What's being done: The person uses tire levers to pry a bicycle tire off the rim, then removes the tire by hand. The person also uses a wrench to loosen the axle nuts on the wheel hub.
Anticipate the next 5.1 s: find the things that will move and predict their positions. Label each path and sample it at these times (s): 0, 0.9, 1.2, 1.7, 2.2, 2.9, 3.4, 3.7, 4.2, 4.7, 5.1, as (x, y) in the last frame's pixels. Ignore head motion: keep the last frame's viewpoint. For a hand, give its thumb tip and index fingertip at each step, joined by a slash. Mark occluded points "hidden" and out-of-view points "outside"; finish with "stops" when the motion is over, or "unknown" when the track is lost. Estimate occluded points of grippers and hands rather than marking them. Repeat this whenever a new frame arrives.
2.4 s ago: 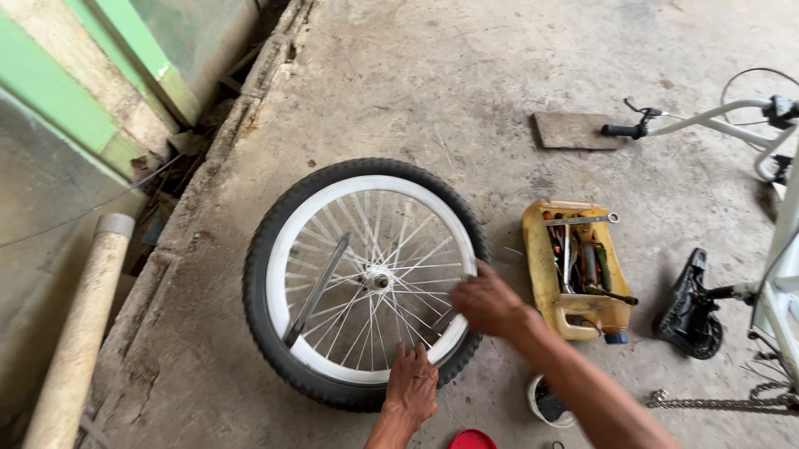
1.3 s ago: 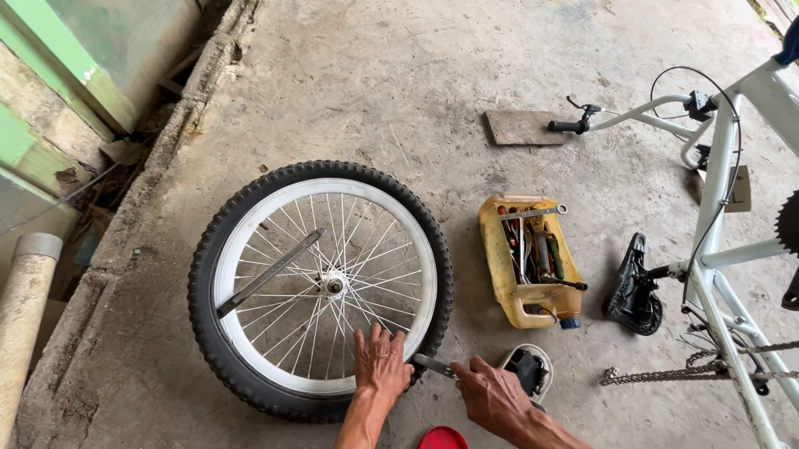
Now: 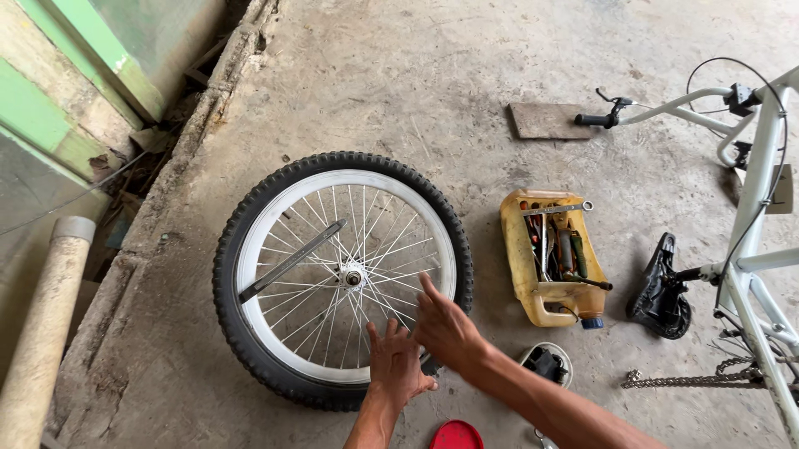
flat metal tire lever: hidden (474, 358) (478, 367) (470, 368) (442, 356) (452, 349) (475, 370) (473, 373) (469, 378) (468, 378) (467, 385)
left hand: (431, 385)/(415, 342) (432, 363)/(418, 328) (435, 367)/(419, 333) (434, 370)/(416, 336) (427, 375)/(414, 349) (393, 370)/(389, 364) (433, 371)/(415, 337) (429, 373)/(414, 347) (425, 378)/(412, 340) stops
right hand: (440, 333)/(446, 329) (487, 374)/(478, 351) (486, 382)/(477, 355) (476, 385)/(469, 360) (464, 368)/(466, 363) (465, 346)/(473, 354) (490, 384)/(480, 364) (485, 385)/(476, 369) (478, 395)/(470, 372) (474, 395)/(467, 370) (469, 398)/(463, 373)

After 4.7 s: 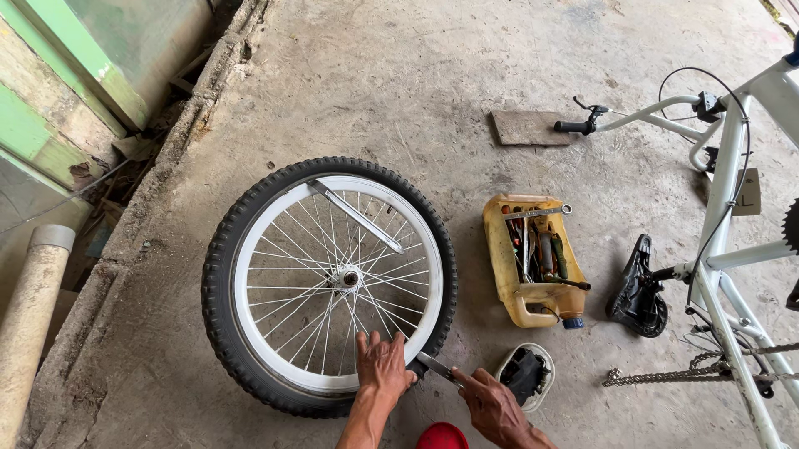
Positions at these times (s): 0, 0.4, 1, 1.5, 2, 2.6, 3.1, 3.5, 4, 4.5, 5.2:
shiny metal tire lever: (357, 216) (357, 216) (357, 216) (357, 216) (357, 216) (357, 216) (357, 216) (357, 216) (357, 216) (357, 216) (393, 297)
flat metal tire lever: (454, 377) (454, 384) (424, 361) (438, 328) (464, 359) (457, 373) (454, 378) (445, 368) (399, 284) (451, 279) (418, 301)
left hand: (411, 379)/(397, 340) (410, 380)/(395, 338) (418, 386)/(401, 349) (379, 387)/(375, 376) (424, 373)/(408, 345) (417, 377)/(398, 349) (417, 381)/(398, 347) (417, 380)/(398, 346) (417, 396)/(393, 360) (369, 386)/(363, 376) (358, 390)/(352, 377)
right hand: (460, 393)/(453, 369) (456, 397)/(450, 372) (444, 356)/(452, 353) (449, 325)/(448, 327) (478, 368)/(468, 355) (472, 384)/(458, 370) (467, 390)/(455, 372) (464, 382)/(450, 367) (412, 329)/(416, 327) (439, 292)/(459, 285) (402, 302)/(412, 313)

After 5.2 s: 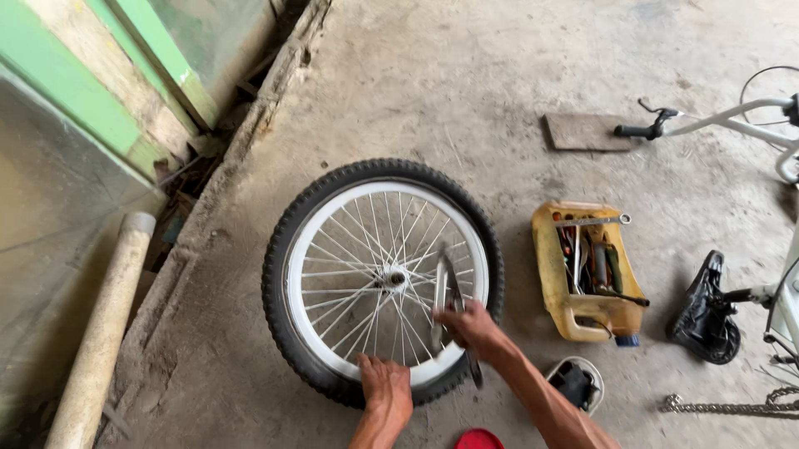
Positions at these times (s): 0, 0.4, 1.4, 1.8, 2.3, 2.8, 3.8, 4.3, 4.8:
shiny metal tire lever: (439, 303) (530, 336) (502, 353) stops
flat metal tire lever: (461, 312) (547, 336) (490, 402) (481, 398) (475, 397) (462, 382) (522, 348) (516, 363) (521, 356)
left hand: (397, 394)/(391, 381) (401, 388)/(388, 369) (447, 390)/(424, 364) (446, 392)/(425, 369) (443, 392)/(423, 369) (446, 398)/(424, 378) (403, 404)/(389, 379) (423, 405)/(421, 381) (434, 426)/(421, 378)
right hand: (445, 312)/(454, 324) (522, 334)/(530, 351) (490, 407)/(494, 402) (481, 404)/(482, 398) (474, 405)/(476, 400) (475, 394)/(483, 392) (515, 323)/(517, 337) (525, 349)/(530, 344) (460, 414)/(446, 371)

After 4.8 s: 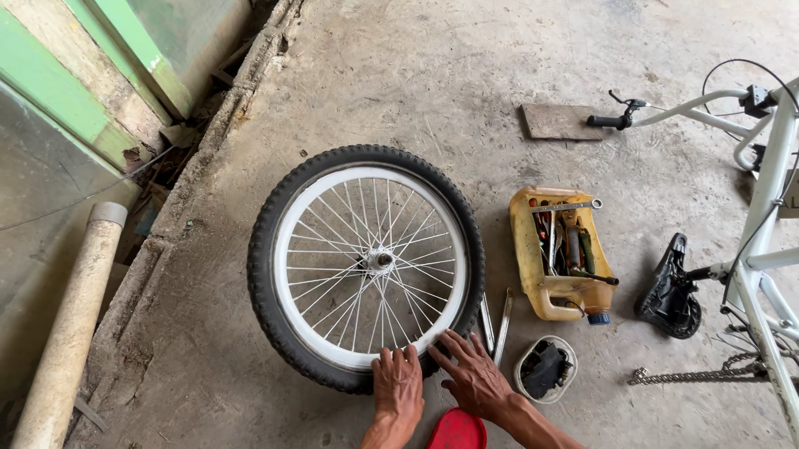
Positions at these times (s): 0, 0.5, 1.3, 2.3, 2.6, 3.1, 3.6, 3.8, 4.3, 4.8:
left hand: (418, 399)/(404, 354) (410, 396)/(408, 352) (418, 400)/(411, 354) (408, 363)/(411, 337) (406, 362)/(414, 347) (412, 364)/(418, 351) stops
right hand: (443, 385)/(428, 346) (438, 372)/(429, 344) (443, 378)/(430, 352) (440, 382)/(432, 367) (439, 381)/(435, 368) (439, 382)/(430, 367) (432, 385)/(435, 372) (432, 383)/(434, 373) (433, 388)/(435, 374) (439, 387)/(434, 380)

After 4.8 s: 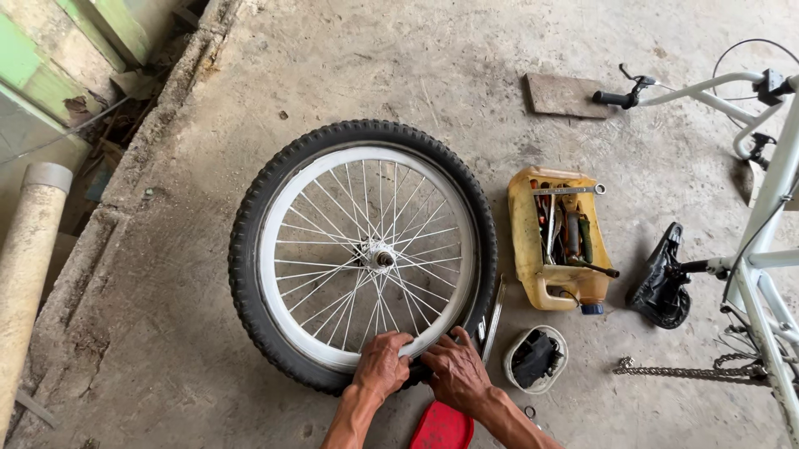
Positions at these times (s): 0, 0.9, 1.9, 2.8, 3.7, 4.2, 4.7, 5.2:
bicycle wheel with white rim and black tire: (367, 258) (373, 251) (379, 264) (382, 260) (381, 260) (382, 242) (375, 236) (374, 237)
left hand: (405, 355)/(409, 336) (401, 350)/(403, 332) (402, 368)/(402, 338) (406, 359)/(406, 337) (411, 362)/(411, 336) (407, 346)/(409, 327) (405, 339)/(404, 318) (403, 343)/(405, 321)
right hand: (433, 377)/(429, 369) (423, 387)/(424, 372) (417, 408)/(418, 388) (422, 401)/(426, 383) (424, 401)/(429, 382) (419, 384)/(426, 366) (420, 377)/(426, 358) (419, 376)/(423, 358)

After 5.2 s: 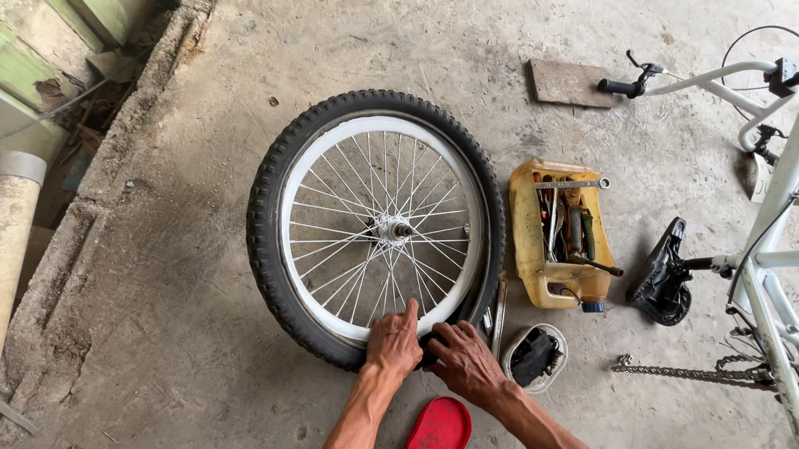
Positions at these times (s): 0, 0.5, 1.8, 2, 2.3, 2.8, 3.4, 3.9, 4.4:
bicycle wheel with white rim and black tire: (380, 229) (379, 230) (376, 230) (378, 233) (382, 235) (379, 238) (375, 233) (374, 242) (428, 239)
left hand: (408, 336)/(410, 314) (406, 335)/(410, 306) (405, 336)/(407, 325) (404, 336)/(407, 328) (405, 334)/(407, 329) (405, 332)/(407, 328) (390, 322)/(396, 311) (384, 259)/(379, 266) (425, 267)/(403, 166)
right hand: (427, 368)/(431, 350) (425, 373)/(433, 352) (423, 372)/(431, 342) (426, 375)/(437, 346) (423, 374)/(430, 349) (432, 363)/(431, 354) (425, 347)/(414, 333) (449, 347)/(430, 308) (516, 254)/(502, 163)

